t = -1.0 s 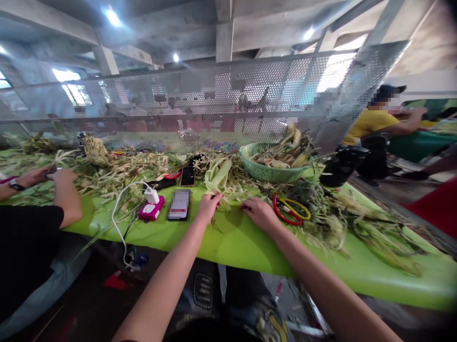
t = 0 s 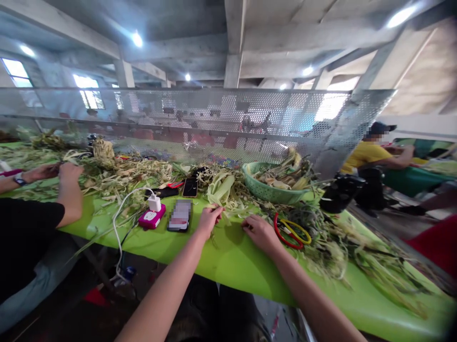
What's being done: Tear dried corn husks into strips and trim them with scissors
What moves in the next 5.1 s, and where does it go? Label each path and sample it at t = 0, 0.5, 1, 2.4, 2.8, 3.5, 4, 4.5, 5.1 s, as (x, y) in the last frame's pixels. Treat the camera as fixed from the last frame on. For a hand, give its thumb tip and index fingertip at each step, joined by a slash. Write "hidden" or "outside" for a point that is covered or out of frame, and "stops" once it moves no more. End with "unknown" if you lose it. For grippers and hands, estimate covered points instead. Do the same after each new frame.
pale green corn husk strip bundle: (217, 212) (229, 218) (231, 224) (228, 223) (237, 223) (234, 223) (230, 221) (238, 223) (237, 220)
left hand: (224, 207)/(225, 212) (232, 215)/(233, 215) (235, 220)/(234, 227) (234, 219)/(233, 225) unknown
right hand: (247, 227)/(243, 228) (240, 222)/(239, 223) (240, 224)/(240, 227) (236, 228)/(238, 232) (240, 229)/(239, 230) (242, 226)/(242, 227) (242, 232)/(234, 224) (245, 225)/(246, 230) (242, 224)/(242, 230)

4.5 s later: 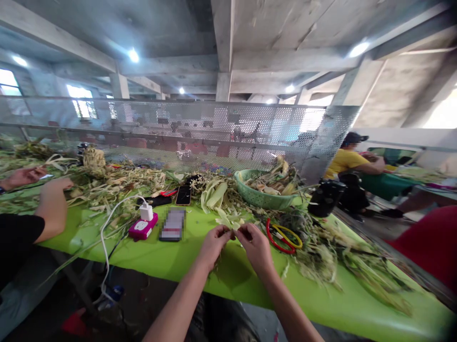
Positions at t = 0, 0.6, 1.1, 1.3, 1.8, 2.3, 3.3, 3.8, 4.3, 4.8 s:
left hand: (235, 232)/(234, 234) (230, 230)/(230, 232) (229, 229)/(227, 237) (233, 235)/(233, 238) (240, 240)/(241, 238) (235, 239)/(235, 241) (234, 238)/(233, 240) (233, 238)/(231, 241) (234, 240)/(235, 240) (234, 242)/(234, 242)
right hand: (237, 231)/(239, 236) (234, 230)/(235, 236) (235, 231)/(235, 233) (232, 235)/(229, 235) (236, 231)/(240, 233) (243, 228)/(244, 229) (233, 233)/(234, 233) (233, 234)/(232, 231) (233, 234)/(232, 234) (235, 237)/(233, 238)

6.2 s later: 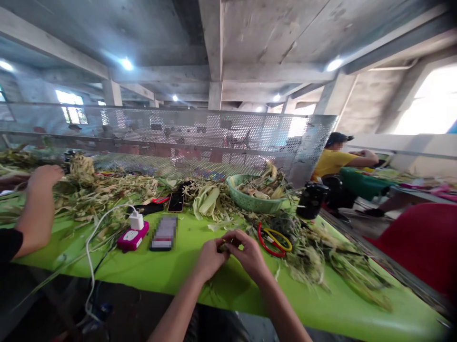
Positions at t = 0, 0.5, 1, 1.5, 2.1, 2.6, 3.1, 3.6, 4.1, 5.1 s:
pale green corn husk strip bundle: (224, 244) (223, 241) (210, 235) (212, 235) (214, 237) (212, 235) (211, 240) (216, 235) (214, 234) (223, 237)
left hand: (229, 251)/(234, 243) (228, 246)/(229, 243) (215, 228)/(211, 225) (215, 227)/(213, 226) (215, 228)/(212, 226) (213, 227)/(211, 229) (210, 226)/(210, 230) (220, 232)/(219, 236) (220, 233)/(218, 237) (235, 249)/(235, 249)
right hand: (229, 245)/(224, 241) (227, 243)/(221, 234) (213, 247)/(209, 246) (216, 241)/(214, 241) (220, 243)/(217, 243) (216, 241)/(218, 240) (224, 244)/(225, 249) (226, 235)/(227, 239) (232, 232)/(236, 240) (226, 239)/(226, 240)

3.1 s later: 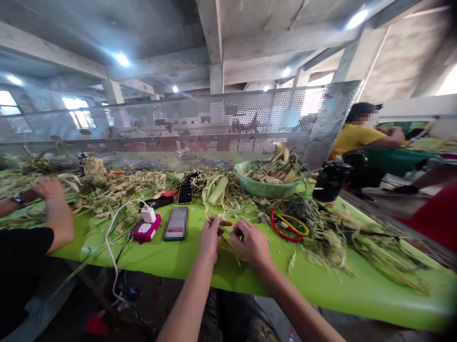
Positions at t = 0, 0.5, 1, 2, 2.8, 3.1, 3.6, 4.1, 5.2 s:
pale green corn husk strip bundle: (221, 229) (226, 224) (224, 224) (234, 226) (230, 223) (229, 224) (228, 223) (229, 224) (231, 227)
left hand: (220, 216)/(220, 220) (229, 221)/(229, 225) (230, 222)/(229, 227) (246, 237)/(247, 237) (232, 224)/(236, 223) (231, 223)/(235, 226) (230, 223)/(234, 222) (230, 223)/(233, 224) (225, 220)/(231, 225)
right hand: (235, 232)/(236, 237) (236, 224)/(238, 227) (242, 220)/(247, 228) (237, 227)/(237, 228) (240, 222)/(240, 224) (239, 223)/(242, 223) (249, 217)/(254, 211) (233, 227)/(239, 233) (237, 224)/(237, 225)

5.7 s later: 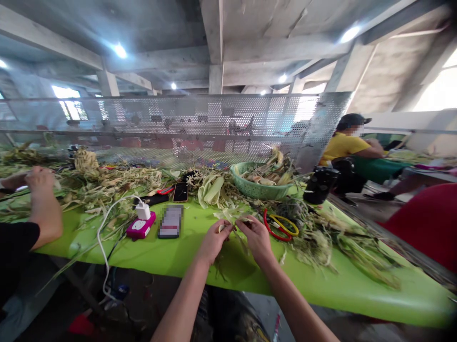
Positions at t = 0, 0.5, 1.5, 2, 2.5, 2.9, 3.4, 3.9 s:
pale green corn husk strip bundle: (231, 225) (231, 229) (221, 227) (229, 227) (219, 227) (220, 225) (225, 223) (224, 224)
left hand: (233, 225)/(233, 231) (238, 232)/(237, 235) (225, 220)/(224, 225) (234, 228)/(231, 233) (222, 219)/(220, 223) (223, 233)/(224, 230) (227, 225)/(228, 224) (226, 221)/(225, 224)
right hand: (237, 220)/(238, 223) (234, 224)/(237, 227) (227, 225)/(230, 226) (235, 219)/(236, 224) (225, 232)/(227, 233) (224, 233)/(223, 226) (235, 225)/(232, 223) (233, 229)/(229, 226)

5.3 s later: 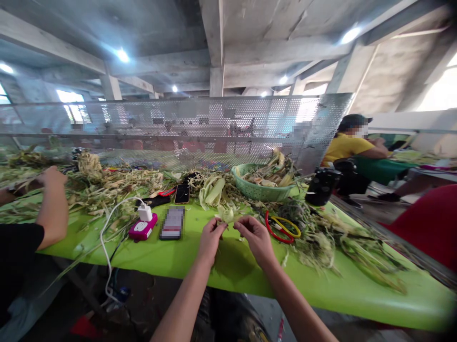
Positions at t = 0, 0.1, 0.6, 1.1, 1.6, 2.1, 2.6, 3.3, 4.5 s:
pale green corn husk strip bundle: (226, 220) (225, 220) (225, 223) (226, 226) (228, 225) (230, 228) (233, 225) (228, 229) (226, 231)
left hand: (226, 224)/(226, 227) (225, 224)/(225, 226) (225, 225)/(223, 230) (231, 232)/(230, 234) (232, 233)/(233, 234) (239, 233)/(235, 236) (235, 231)/(238, 234) (229, 228)/(230, 233) (230, 236)/(229, 234)
right hand: (236, 223)/(237, 227) (235, 222)/(235, 229) (234, 228)/(231, 224) (233, 228)/(227, 227) (233, 226)/(234, 225) (234, 226)/(234, 226) (240, 220)/(237, 221) (236, 226)/(235, 227) (234, 232)/(229, 232)

